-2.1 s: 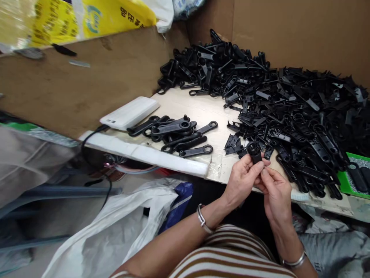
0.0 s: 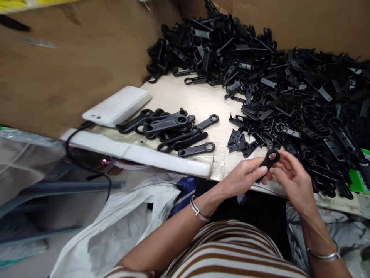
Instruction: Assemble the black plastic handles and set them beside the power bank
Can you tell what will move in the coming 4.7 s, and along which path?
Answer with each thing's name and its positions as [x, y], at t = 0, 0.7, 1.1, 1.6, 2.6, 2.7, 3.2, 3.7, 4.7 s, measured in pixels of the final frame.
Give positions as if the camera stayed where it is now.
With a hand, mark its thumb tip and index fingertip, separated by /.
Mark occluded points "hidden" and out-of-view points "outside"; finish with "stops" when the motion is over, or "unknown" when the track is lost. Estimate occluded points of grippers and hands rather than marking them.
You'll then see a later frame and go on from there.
black plastic handle with ring end: [267, 164] [180, 124] [186, 128] stops
black plastic handle with ring end: hidden hidden hidden hidden [263, 173] [261, 171] [269, 172] [273, 167] [271, 171]
black plastic handle cover: hidden [238, 152] [264, 155] [301, 168] [269, 157] [268, 155] [274, 165] [274, 165] hidden
left hand: [271, 170]/[273, 178] [190, 126]/[197, 122] [265, 129]/[266, 130] [287, 131]/[288, 135] [273, 156]/[270, 167] [272, 155]/[270, 166] [278, 162]/[280, 174] [278, 176]/[279, 162] [277, 179]/[280, 173]
right hand: [275, 167]/[277, 153] [250, 153]/[244, 152] [274, 163]/[260, 159] [303, 163]/[308, 163] [273, 173]/[269, 162] [270, 175]/[266, 161] [279, 166]/[283, 150] [284, 159]/[283, 151] [276, 169]/[273, 159]

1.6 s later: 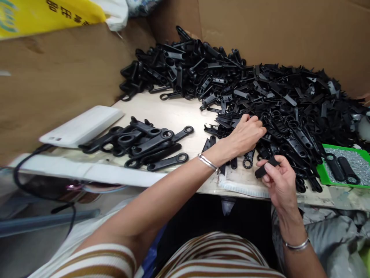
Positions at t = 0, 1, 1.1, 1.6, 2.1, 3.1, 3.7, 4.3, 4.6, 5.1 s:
black plastic handle with ring end: hidden [226, 178] [224, 176] [233, 176] [238, 171] [234, 175] [239, 178] [235, 173] [237, 172] [230, 159]
black plastic handle cover: [266, 168] [231, 162] [230, 160] [236, 169] [239, 168] hidden hidden hidden hidden hidden
left hand: [254, 135]/[257, 138] [230, 159]/[233, 171] [228, 159]/[233, 169] [233, 165]/[243, 176] [243, 178]/[245, 164] [240, 182]/[246, 176] [241, 183]/[245, 187] [236, 178]/[242, 177] [233, 176]/[239, 176] [238, 167]/[240, 159]
right hand: [265, 163]/[273, 162] [241, 176]/[229, 166] [237, 178]/[227, 165] [242, 168]/[246, 153] [243, 161]/[247, 154] [235, 171]/[235, 162] [239, 174]/[236, 169] [237, 170]/[235, 166] [241, 170]/[239, 165] [240, 168]/[236, 164]

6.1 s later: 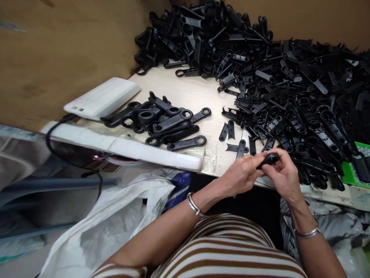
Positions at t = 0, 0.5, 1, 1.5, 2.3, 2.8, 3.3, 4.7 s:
black plastic handle with ring end: [268, 161] [265, 163] [265, 164] [263, 157] [264, 162] [262, 158] [262, 159] [260, 157]
left hand: [264, 171]/[269, 167] [259, 170]/[264, 174] [256, 169]/[261, 174] [259, 166]/[263, 167] [256, 169]/[266, 165] [254, 167]/[263, 163] [253, 166]/[260, 168] [265, 159]/[268, 159]
right hand: [261, 165]/[266, 155] [261, 168]/[257, 160] [260, 168]/[255, 160] [258, 162]/[256, 149] [260, 164]/[258, 160] [258, 161]/[256, 156] [259, 159]/[258, 159] [258, 159]/[254, 154]

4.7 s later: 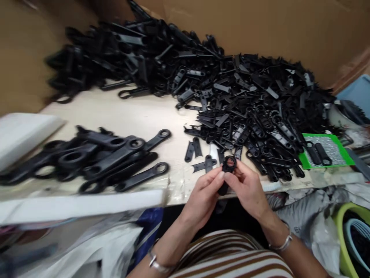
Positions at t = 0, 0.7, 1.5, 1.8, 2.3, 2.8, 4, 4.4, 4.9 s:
black plastic handle with ring end: [227, 171] [225, 169] [246, 181] [241, 178] [244, 176] [237, 177] hidden hidden hidden
left hand: [231, 173]/[237, 170] [230, 174]/[225, 151] [240, 186]/[246, 184] [235, 181]/[242, 178] [240, 182]/[247, 177] [238, 180]/[242, 180] [210, 168]/[209, 170] [203, 185]/[209, 186] [216, 185]/[223, 181]
right hand: [225, 174]/[222, 168] [238, 180]/[235, 178] [244, 182]/[240, 178] [239, 178]/[236, 176] [256, 170]/[248, 162] [247, 168]/[239, 169] [265, 179]/[260, 172] [242, 169]/[236, 166] [264, 163]/[263, 153]

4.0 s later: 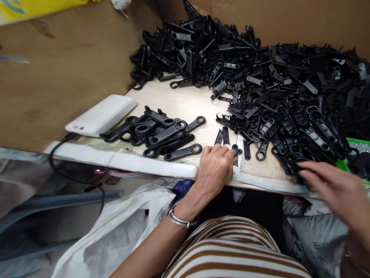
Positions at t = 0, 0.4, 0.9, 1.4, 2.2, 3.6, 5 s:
black plastic handle with ring end: hidden hidden [283, 150] [225, 172] [233, 162] [240, 163] [170, 133]
black plastic handle cover: hidden hidden hidden hidden [254, 164] [242, 160] hidden
left hand: [235, 157]/[233, 158] [229, 170]/[233, 172] [241, 171]/[246, 170] [232, 164]/[240, 166] [247, 170]/[250, 160] [244, 168]/[244, 178] [164, 141]/[169, 131]
right hand: [291, 177]/[285, 169] [265, 164]/[259, 160] [293, 159]/[292, 149] [252, 167]/[247, 161] [253, 150]/[249, 152] [246, 158]/[240, 152] [258, 149]/[260, 140]

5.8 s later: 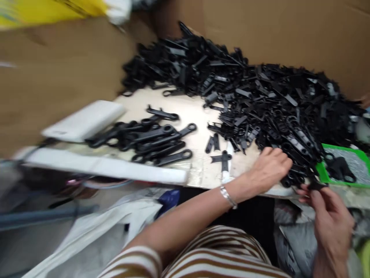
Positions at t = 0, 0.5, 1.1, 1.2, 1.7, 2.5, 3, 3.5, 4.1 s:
black plastic handle cover: [316, 186] [289, 180] [248, 162] [248, 163] hidden hidden hidden hidden hidden
black plastic handle with ring end: hidden [268, 156] [245, 170] [245, 170] [246, 167] [245, 169] [246, 172] [243, 161] [243, 165]
left hand: [289, 168]/[287, 171] [265, 165]/[266, 160] [244, 167]/[253, 161] [244, 167]/[253, 161] [247, 174]/[253, 170] [245, 176]/[253, 165] [248, 176]/[251, 171] [241, 171]/[236, 161] [242, 175]/[246, 176]
right hand: [316, 194]/[317, 189] [286, 181]/[288, 172] [256, 159]/[253, 149] [255, 160]/[253, 150] [252, 164]/[249, 153] [248, 167]/[245, 161] [248, 171]/[244, 167] [255, 165]/[253, 159] [244, 172]/[250, 156]

